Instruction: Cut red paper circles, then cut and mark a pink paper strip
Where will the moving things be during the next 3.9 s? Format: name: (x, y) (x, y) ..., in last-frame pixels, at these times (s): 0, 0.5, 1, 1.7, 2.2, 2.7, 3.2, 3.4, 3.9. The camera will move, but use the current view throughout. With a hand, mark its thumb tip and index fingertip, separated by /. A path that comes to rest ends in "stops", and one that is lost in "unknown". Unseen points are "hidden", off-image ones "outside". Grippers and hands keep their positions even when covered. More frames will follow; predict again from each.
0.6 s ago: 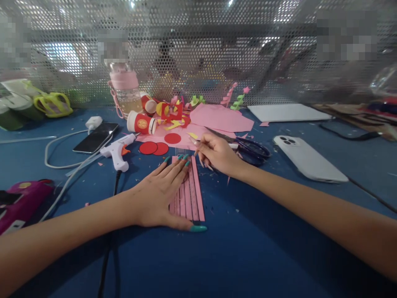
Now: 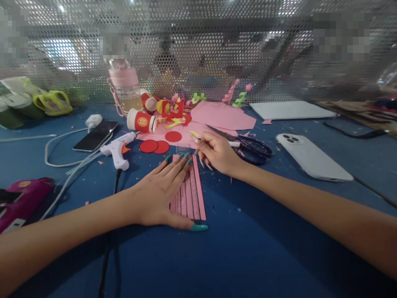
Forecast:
thin marking tool: (197, 147) (199, 152) (200, 160) hidden hidden (203, 171) (206, 169) stops
left hand: (201, 232)/(193, 168) (201, 231)/(191, 167) (201, 231)/(191, 167) (199, 231)/(193, 168) (195, 225)/(191, 168) (201, 234)/(193, 169) stops
right hand: (192, 139)/(202, 150) (185, 147)/(203, 157) (189, 155)/(204, 167) (189, 187)/(214, 197) (187, 223)/(222, 228) (194, 175)/(212, 189) (188, 173)/(208, 179) (187, 174)/(204, 178) (186, 171)/(208, 176)

